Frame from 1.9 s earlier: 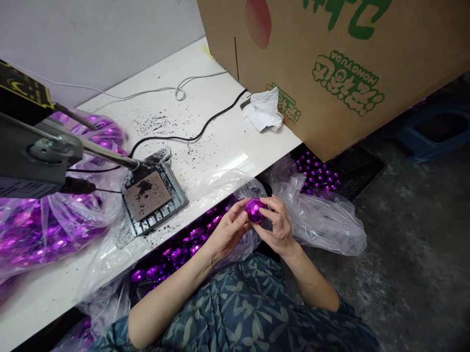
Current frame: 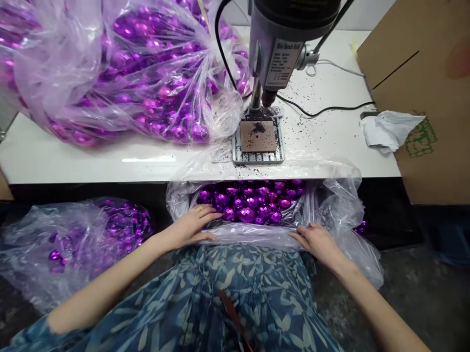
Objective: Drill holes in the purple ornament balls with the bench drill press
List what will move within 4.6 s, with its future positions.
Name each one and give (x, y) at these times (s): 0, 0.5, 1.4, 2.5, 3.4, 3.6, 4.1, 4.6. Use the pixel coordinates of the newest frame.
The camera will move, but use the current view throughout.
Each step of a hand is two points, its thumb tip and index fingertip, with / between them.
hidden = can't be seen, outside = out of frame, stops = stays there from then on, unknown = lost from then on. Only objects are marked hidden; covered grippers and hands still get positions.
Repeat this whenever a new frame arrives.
knotted clear bag of purple balls: (140, 76) (140, 76) (140, 76) (154, 72) (133, 63) (137, 63) (134, 62) (127, 60)
left hand: (216, 239)/(223, 217) (212, 242)/(213, 250) (204, 237)/(196, 238) (97, 34)/(95, 52) (226, 120)/(232, 114) (209, 122)/(210, 125) (189, 125)/(185, 128) (176, 124)/(178, 130)
right hand: (291, 236)/(297, 233) (304, 241)/(306, 231) (262, 225)/(260, 214) (265, 209)/(259, 208) (227, 152)/(219, 139) (203, 144)/(204, 127) (203, 132)/(209, 122) (204, 108)/(212, 98)

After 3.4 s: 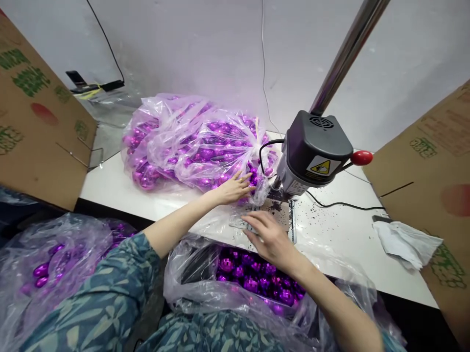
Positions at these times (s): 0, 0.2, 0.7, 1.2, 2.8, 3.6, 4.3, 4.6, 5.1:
drill press lever with red knob: (360, 157) (360, 157) (360, 157) (360, 157) (354, 153) (352, 156) (350, 157) (350, 158) (341, 174)
shiny purple ornament ball: hidden hidden hidden hidden (260, 200) (262, 206) (270, 205) (274, 208) (276, 211)
left hand: (248, 195)/(254, 190) (234, 192)/(235, 194) (219, 190)/(215, 191) (210, 187)/(209, 190) (253, 187)/(257, 191) (260, 196)/(263, 199) (272, 206)/(269, 197) (277, 215)/(274, 201) (278, 221)/(274, 204)
right hand: (245, 231)/(242, 217) (226, 211)/(231, 197) (227, 198)/(234, 191) (234, 181)/(242, 175) (370, 115)/(353, 150) (369, 129)/(353, 155) (368, 129)/(352, 155) (366, 128)/(353, 155) unknown

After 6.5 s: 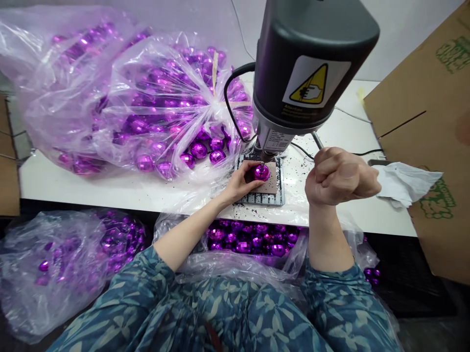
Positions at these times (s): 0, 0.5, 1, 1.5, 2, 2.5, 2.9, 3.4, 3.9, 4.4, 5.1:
drill press lever with red knob: (320, 147) (335, 123) (333, 121) (334, 122) (337, 124) (339, 125) (340, 125) (331, 136) (322, 144) (320, 145) (336, 121)
shiny purple ornament ball: (261, 173) (251, 187) hidden hidden hidden hidden hidden hidden hidden hidden hidden
shiny purple ornament ball: hidden hidden (217, 153) (231, 158) (248, 169) (258, 167) (262, 173) (262, 172) (262, 173) (262, 173) hidden
left hand: (265, 183)/(260, 166) (260, 199)/(255, 184) (223, 160)/(224, 151) (220, 145)/(232, 149) (247, 167)/(246, 157) (260, 175)/(254, 159) (265, 183)/(261, 164) (267, 182)/(261, 165) (267, 182)/(260, 165) (266, 181)/(261, 165) (263, 253)/(266, 237)
right hand: (341, 164)/(332, 183) (435, 24)/(357, 116) outside/(356, 112) (467, 24)/(358, 116) (450, 34)/(367, 119) (459, 42)/(363, 116) outside/(367, 118) (420, 100)/(363, 159) (352, 158)/(340, 178) (333, 165)/(327, 187) (438, 26)/(360, 115)

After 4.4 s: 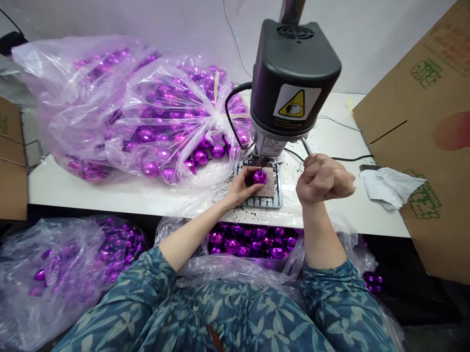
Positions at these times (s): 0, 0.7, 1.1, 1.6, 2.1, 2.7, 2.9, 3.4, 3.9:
drill press lever with red knob: (308, 150) (317, 130) (317, 130) (318, 131) (319, 132) (318, 134) (317, 135) (311, 144) (309, 147)
shiny purple ornament ball: hidden hidden (220, 150) (227, 162) (250, 173) (260, 177) stops
left hand: (264, 185)/(258, 170) (262, 253)/(265, 237) (219, 159)/(226, 150) (224, 157)/(230, 151) (253, 174)/(251, 165) (263, 186)/(261, 169) stops
right hand: (318, 166)/(316, 186) (377, 65)/(336, 125) (381, 63)/(337, 124) (383, 66)/(337, 125) (383, 73)/(338, 123) (381, 80)/(339, 129) (378, 88)/(336, 133) (352, 141)/(336, 171) (332, 159)/(330, 177)

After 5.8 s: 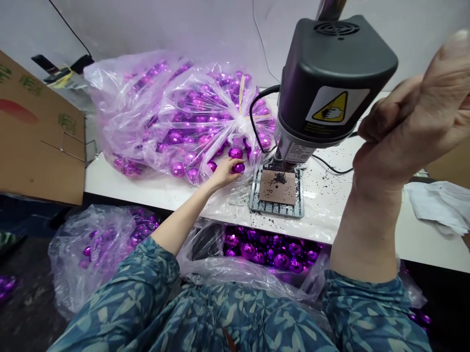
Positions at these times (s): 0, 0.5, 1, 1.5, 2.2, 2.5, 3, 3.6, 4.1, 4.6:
drill press lever with red knob: (357, 134) (359, 135) (362, 138) (360, 142) (346, 155) (343, 156) (347, 153) (354, 139) (356, 140) (359, 141)
shiny purple ornament ball: (237, 167) (261, 174) (276, 180) (280, 183) (280, 184) (280, 184) (281, 184) hidden hidden hidden
shiny purple ornament ball: (235, 154) (235, 154) (235, 154) (235, 154) (235, 154) (235, 154) (235, 154) (235, 154) (237, 153) (264, 174)
left hand: (239, 174)/(242, 162) (259, 170)/(257, 162) (277, 185)/(271, 173) (282, 193)/(278, 176) (282, 193)/(278, 176) (282, 193)/(278, 176) (282, 192)/(277, 176) (260, 227)/(268, 223) (240, 162)/(244, 158) (261, 171)/(259, 166)
right hand: (461, 39)/(383, 117) (468, 46)/(400, 111) (466, 60)/(402, 106) (455, 73)/(395, 118) (400, 157)/(363, 183) (374, 172)/(365, 191) (396, 153)/(361, 183) (459, 63)/(379, 135) (461, 72)/(385, 128) (464, 68)/(390, 132)

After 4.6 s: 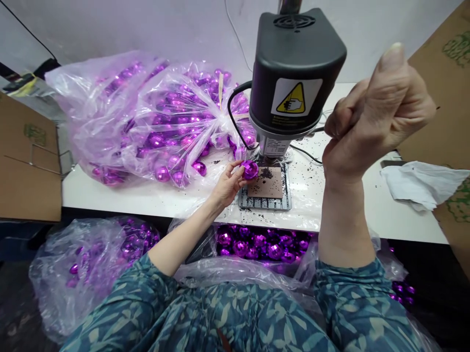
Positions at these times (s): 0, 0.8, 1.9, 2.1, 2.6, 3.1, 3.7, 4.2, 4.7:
drill press lever with red knob: (323, 129) (326, 131) (315, 146) (312, 149) (319, 132) (318, 132) (320, 130) (322, 133) (323, 133)
shiny purple ornament ball: (249, 170) (266, 177) (267, 178) (267, 179) (243, 229) (259, 255) stops
shiny purple ornament ball: hidden hidden hidden hidden hidden hidden (216, 158) (253, 171) (260, 170)
left hand: (245, 167)/(245, 163) (269, 186)/(262, 170) (272, 187)/(264, 171) (271, 187)/(264, 171) (252, 235)/(250, 221) (241, 240)/(258, 239) (216, 158)/(218, 152) (247, 164)/(247, 160) (262, 177)/(256, 165)
right hand: (397, 52)/(351, 118) (418, 66)/(358, 122) (334, 162)/(338, 184) (328, 166)/(327, 186) (382, 71)/(341, 136) (392, 70)/(339, 132) (392, 71)/(347, 140) (392, 78)/(344, 133) (392, 82)/(352, 136)

